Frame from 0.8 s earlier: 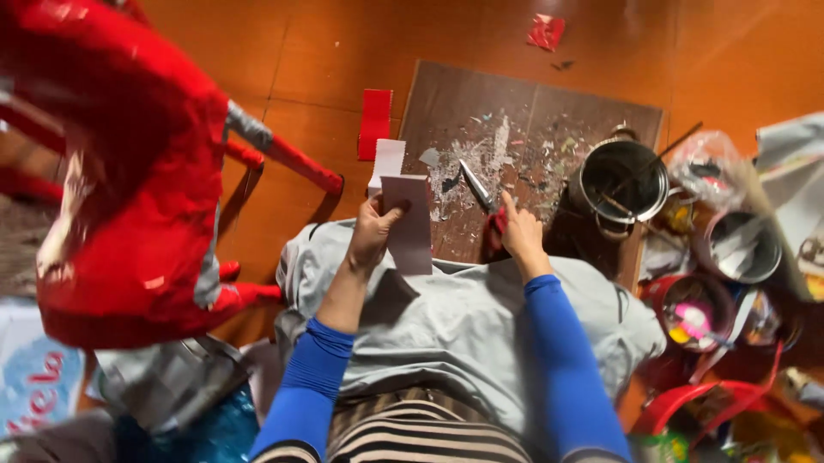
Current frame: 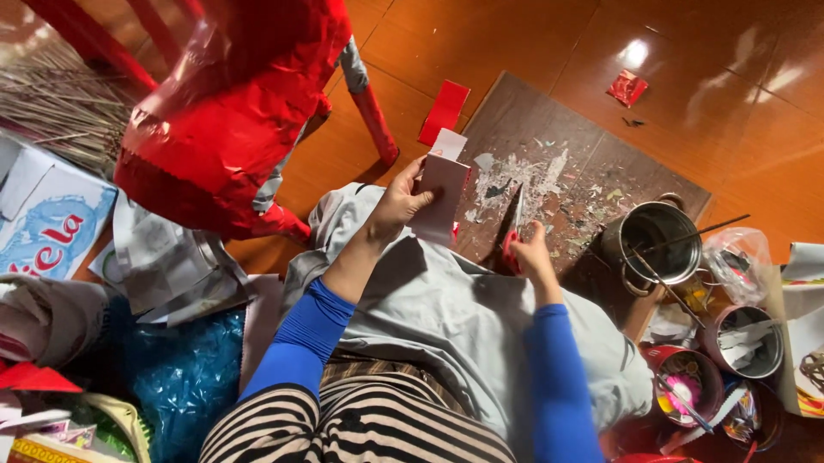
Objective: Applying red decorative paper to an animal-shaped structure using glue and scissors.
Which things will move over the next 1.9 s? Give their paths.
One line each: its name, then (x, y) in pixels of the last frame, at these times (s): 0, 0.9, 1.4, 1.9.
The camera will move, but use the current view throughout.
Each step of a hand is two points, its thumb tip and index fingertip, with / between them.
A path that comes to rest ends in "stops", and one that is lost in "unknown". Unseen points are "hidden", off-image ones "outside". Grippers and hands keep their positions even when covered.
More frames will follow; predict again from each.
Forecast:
red-handled scissors: (514, 228) (503, 280) (504, 276) (556, 259)
white-backed paper piece: (439, 198) (447, 207) (465, 238) (498, 259)
left hand: (441, 191)/(442, 154) (444, 212)/(458, 166) (454, 243)/(478, 211) (483, 261)/(525, 233)
right hand: (515, 245)/(540, 218) (517, 321)/(483, 293) (545, 302)/(484, 284) (517, 274)/(536, 254)

